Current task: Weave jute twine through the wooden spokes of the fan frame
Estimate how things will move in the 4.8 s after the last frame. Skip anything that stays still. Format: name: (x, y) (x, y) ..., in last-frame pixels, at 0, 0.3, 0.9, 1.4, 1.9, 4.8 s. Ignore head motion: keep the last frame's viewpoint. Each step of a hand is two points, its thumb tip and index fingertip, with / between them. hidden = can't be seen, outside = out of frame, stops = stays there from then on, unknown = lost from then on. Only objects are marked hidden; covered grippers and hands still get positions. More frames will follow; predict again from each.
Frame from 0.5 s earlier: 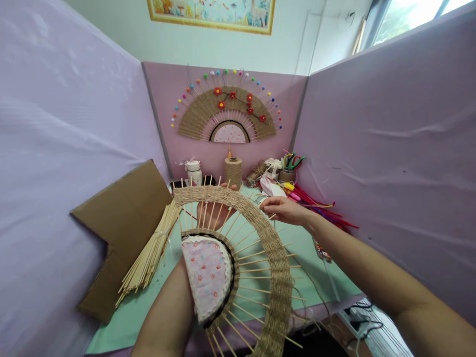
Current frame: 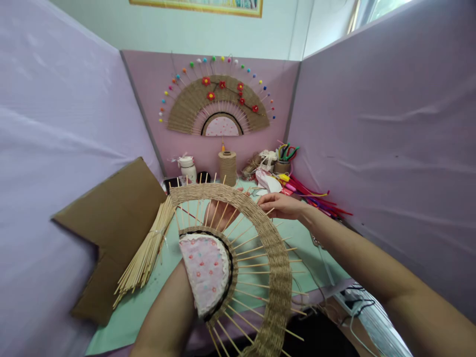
strand of jute twine: (259, 205) (263, 207) (283, 215) (290, 225) (295, 212) (287, 248)
right hand: (261, 208)/(259, 207) (264, 208)/(263, 209) (287, 218)/(282, 220) (294, 229)/(288, 229) (295, 214)/(293, 215) (291, 256)/(281, 253)

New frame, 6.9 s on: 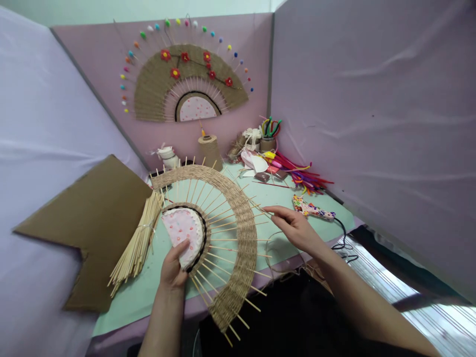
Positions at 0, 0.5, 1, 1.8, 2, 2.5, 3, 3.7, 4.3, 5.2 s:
woven fan frame with wooden spokes: (213, 223) (215, 222) (212, 223) (215, 225) (214, 226) (212, 224) (205, 216) (220, 199) (206, 192) (195, 190)
strand of jute twine: (263, 210) (258, 218) (260, 216) (266, 228) (267, 229) (260, 227) (257, 222) (267, 212) (263, 214) (259, 218)
left hand: (190, 242)/(189, 226) (193, 242)/(190, 226) (188, 245)/(188, 230) (189, 247)/(192, 233) (189, 247)/(190, 230) (188, 246)/(190, 229) (186, 242)/(182, 226) (199, 216)/(202, 205) (194, 215)/(190, 204) (187, 215)/(184, 204)
right hand: (272, 217)/(262, 211) (267, 224)/(256, 217) (274, 222)/(258, 219) (276, 230)/(265, 230) (276, 231)/(266, 232) (264, 233)/(254, 227) (266, 229)/(254, 222) (277, 217)/(265, 213) (273, 220)/(260, 214) (267, 223)/(257, 220)

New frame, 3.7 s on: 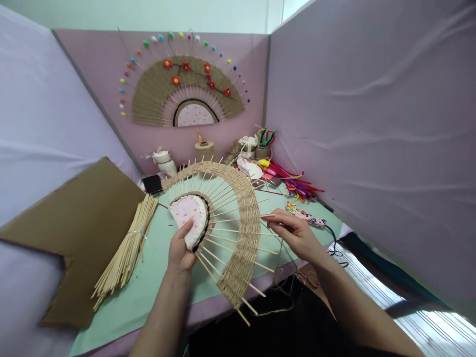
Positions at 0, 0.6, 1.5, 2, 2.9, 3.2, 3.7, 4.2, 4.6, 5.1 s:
woven fan frame with wooden spokes: (216, 205) (202, 198) (191, 196) (182, 186) (212, 182) (205, 180) (195, 175) (198, 177) (202, 179) (193, 179)
strand of jute twine: (263, 218) (259, 220) (255, 225) (256, 215) (264, 215) (262, 217) (261, 222) (261, 223) (259, 223) (255, 226)
left hand: (194, 222)/(198, 211) (189, 221)/(185, 210) (182, 221)/(179, 209) (182, 214)/(170, 204) (202, 198)/(202, 189) (198, 198)/(197, 189) (196, 196)/(191, 188) (192, 197)/(189, 188) (194, 197)/(193, 187) (191, 197)/(186, 188)
right hand: (272, 224)/(261, 219) (268, 226)/(255, 221) (262, 229)/(253, 226) (263, 223)/(250, 215) (269, 217)/(256, 215) (269, 221)/(259, 218) (266, 226)/(257, 222) (272, 227)/(259, 223) (272, 228)/(257, 224) (260, 234)/(251, 227)

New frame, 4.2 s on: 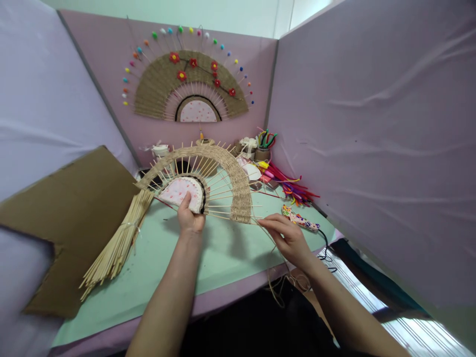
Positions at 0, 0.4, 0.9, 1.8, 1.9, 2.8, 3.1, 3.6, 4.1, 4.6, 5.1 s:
woven fan frame with wooden spokes: (198, 174) (201, 175) (193, 174) (213, 199) (211, 203) (211, 215) (212, 214) (218, 210) (219, 208) (221, 207) (223, 206)
strand of jute twine: (258, 222) (256, 223) (251, 225) (253, 243) (251, 248) stops
thin red-tipped stick: (168, 205) (168, 205) (168, 205) (168, 205) (168, 205) (168, 205) (168, 205) (168, 205) (171, 206) (165, 211) (159, 214)
left hand: (190, 192)/(188, 183) (192, 193)/(192, 183) (189, 192)/(185, 184) (206, 209)/(203, 201) (204, 214)/(201, 206) (229, 260)/(235, 237) (192, 238)/(197, 222) (184, 224)/(190, 214) (169, 214)/(179, 208) (166, 214)/(172, 214) (227, 224)/(218, 208)
right hand: (269, 227)/(256, 222) (268, 229)/(254, 223) (256, 233)/(247, 226) (252, 240)/(252, 244) (250, 244)/(250, 249) (253, 246)/(255, 250) (252, 247)/(254, 252) (255, 246)/(257, 251) stops

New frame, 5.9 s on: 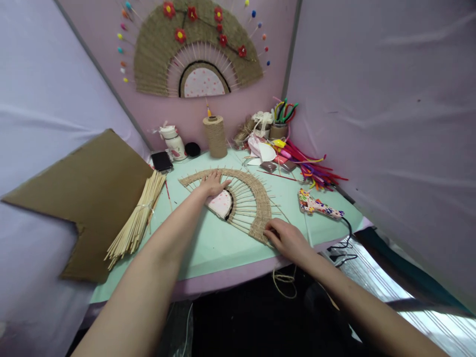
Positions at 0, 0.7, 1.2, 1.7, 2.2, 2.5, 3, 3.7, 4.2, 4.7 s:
strand of jute twine: (266, 232) (266, 232) (267, 230) (277, 234) (278, 247) (271, 265) (274, 259) (276, 272) stops
colorful patterned hot glue gun: (316, 206) (316, 206) (316, 206) (316, 206) (316, 206) (316, 206) (316, 206) (314, 207) (302, 241) (297, 245)
left hand: (230, 180)/(222, 171) (230, 179)/(221, 169) (265, 243)/(271, 236) (265, 240)/(267, 240) (259, 245)/(266, 240) (259, 248)/(266, 240) (258, 258)/(270, 252) (257, 260)/(270, 253) stops
right hand: (266, 230)/(268, 234) (267, 230)/(268, 233) (268, 229)/(269, 233) (278, 233)/(279, 236) (279, 244)/(280, 249) (273, 264)/(274, 268) (279, 263)/(277, 256) (316, 213)/(313, 201) (301, 251)/(298, 250) (298, 254)/(307, 267)

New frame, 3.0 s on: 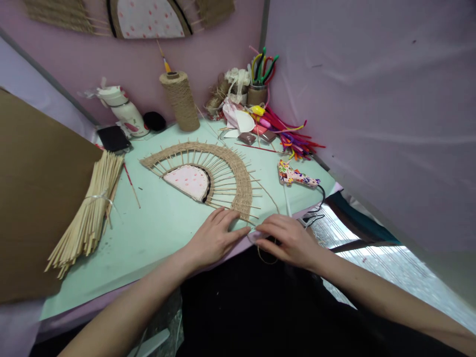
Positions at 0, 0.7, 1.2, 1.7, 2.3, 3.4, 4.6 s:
strand of jute twine: (254, 233) (257, 245) stops
colorful patterned hot glue gun: (294, 177) (292, 178) (281, 214) (275, 218) (271, 218) (270, 219) (296, 192)
right hand: (259, 238)/(256, 232) (294, 184)/(291, 172) (280, 224)/(277, 222) (277, 227)/(285, 237) (274, 225)/(280, 234) (272, 225)/(281, 235) (294, 202)/(296, 209)

